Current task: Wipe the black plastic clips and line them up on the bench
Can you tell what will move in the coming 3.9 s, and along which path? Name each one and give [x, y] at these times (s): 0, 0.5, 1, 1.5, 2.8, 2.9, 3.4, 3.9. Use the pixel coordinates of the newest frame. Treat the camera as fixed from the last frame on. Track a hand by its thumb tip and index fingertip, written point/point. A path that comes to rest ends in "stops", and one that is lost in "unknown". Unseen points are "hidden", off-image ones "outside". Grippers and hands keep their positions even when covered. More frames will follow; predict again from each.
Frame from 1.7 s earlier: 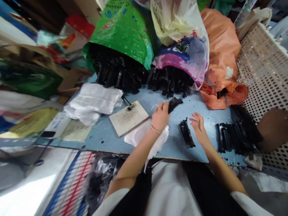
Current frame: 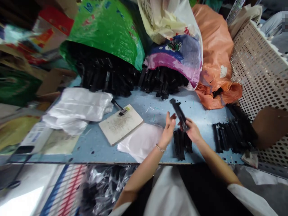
black plastic clip: [179, 114] [179, 124] [178, 136] [177, 146] [177, 146] [177, 146] [177, 146] hidden
black plastic clip: hidden hidden hidden [180, 93] [172, 122] [169, 123] [169, 146] hidden
black plastic clip: hidden hidden hidden hidden [163, 95] [163, 95] [163, 96] [159, 124]
left hand: [174, 121]/[171, 114] [183, 126]/[178, 118] unknown
right hand: [187, 118]/[182, 119] [187, 119]/[185, 123] [176, 118]/[176, 122] [183, 92]/[184, 95] [185, 121]/[183, 127] [178, 134]/[179, 136] [162, 100]/[161, 96] [169, 132]/[166, 125]

